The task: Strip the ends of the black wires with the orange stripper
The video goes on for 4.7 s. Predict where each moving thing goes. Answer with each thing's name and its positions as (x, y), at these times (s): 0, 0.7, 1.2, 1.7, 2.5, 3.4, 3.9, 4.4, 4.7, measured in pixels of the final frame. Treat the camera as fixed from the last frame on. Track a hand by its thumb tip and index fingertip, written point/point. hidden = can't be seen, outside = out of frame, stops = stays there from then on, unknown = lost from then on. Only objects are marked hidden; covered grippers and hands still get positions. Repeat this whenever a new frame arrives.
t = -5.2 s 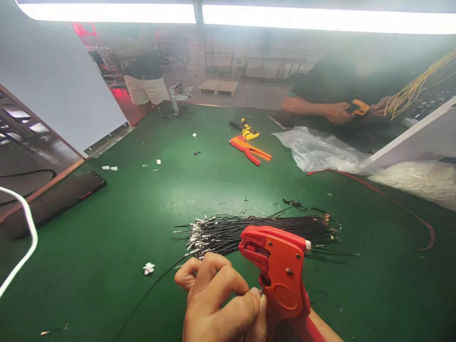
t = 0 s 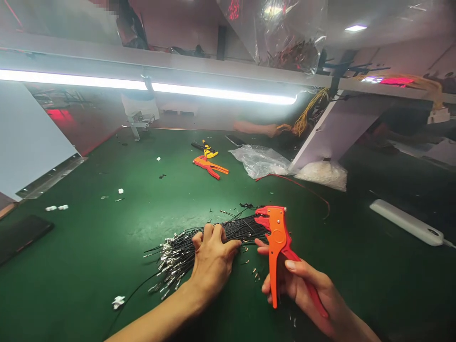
orange and red wire stripper: (278, 239) (290, 245) (300, 246) (257, 243) (256, 232) (250, 262) (251, 257) (251, 253) (252, 254)
black wire with metal terminal: (254, 238) (244, 223) (244, 223) hidden hidden hidden hidden hidden hidden
left hand: (232, 246)/(243, 245) (231, 246)/(237, 252) (227, 251)/(237, 262) (235, 255)/(239, 263) (231, 239)/(231, 248) (220, 226)/(214, 241) (212, 235)/(213, 243) (223, 257)/(233, 262) (227, 259)/(235, 262)
right hand: (286, 262)/(265, 251) (299, 268)/(278, 257) (298, 274)/(282, 259) (261, 270)/(247, 260) (265, 257)/(239, 249) (257, 314)/(228, 286) (257, 310)/(230, 284) (259, 309)/(235, 294) (259, 310)/(235, 303)

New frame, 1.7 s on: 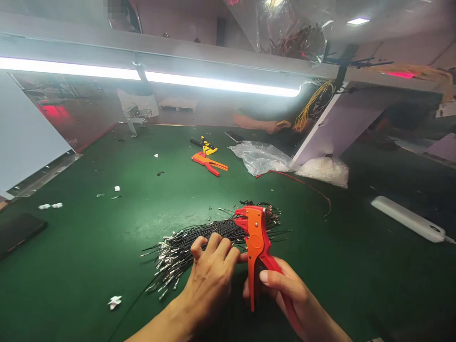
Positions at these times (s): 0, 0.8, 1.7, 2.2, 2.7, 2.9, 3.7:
orange and red wire stripper: (257, 241) (257, 231) (250, 262) (251, 257) (251, 253) (252, 254) (252, 258)
left hand: (234, 254)/(238, 263) (230, 238)/(231, 247) (219, 225)/(213, 241) (210, 234)/(212, 243) (222, 257)/(233, 263) (226, 260)/(235, 263) (225, 266)/(235, 266)
right hand: (262, 270)/(247, 259) (266, 257)/(239, 249) (258, 316)/(227, 286) (258, 312)/(229, 285) (260, 312)/(235, 295) (261, 314)/(234, 305) (256, 306)/(241, 307)

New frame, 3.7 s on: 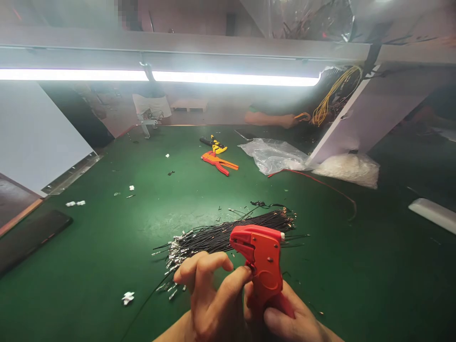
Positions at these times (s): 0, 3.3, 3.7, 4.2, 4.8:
orange and red wire stripper: (264, 265) (271, 248) (285, 236) (279, 218) (270, 211)
right hand: (269, 320)/(252, 318) (279, 282)/(257, 288) (288, 266)/(266, 264) (274, 238)/(270, 232) (275, 228)/(259, 224)

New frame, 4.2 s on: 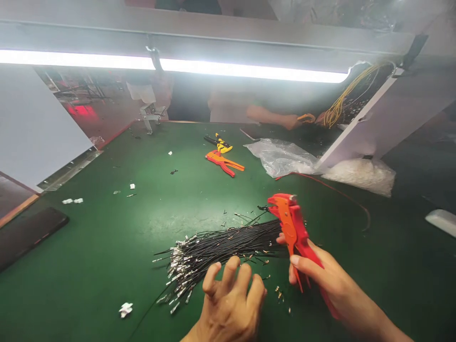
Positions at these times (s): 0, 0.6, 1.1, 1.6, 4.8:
orange and red wire stripper: (293, 228) (284, 219) (280, 235) (280, 261) hidden
black wire with metal terminal: (254, 222) (257, 215) (239, 221) (174, 199) (175, 208)
left hand: (260, 281)/(258, 282) (261, 282)/(260, 280) (258, 262)/(257, 273) (216, 226)/(212, 244) (217, 228)/(213, 240)
right hand: (289, 252)/(281, 242) (292, 241)/(269, 233) (294, 266)/(251, 251) (287, 330)/(247, 272) unknown

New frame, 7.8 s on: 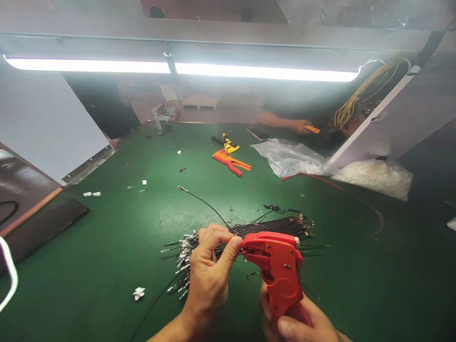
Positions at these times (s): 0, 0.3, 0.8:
right hand: (282, 329)/(271, 321) (287, 334)/(274, 326) (291, 331)/(279, 327)

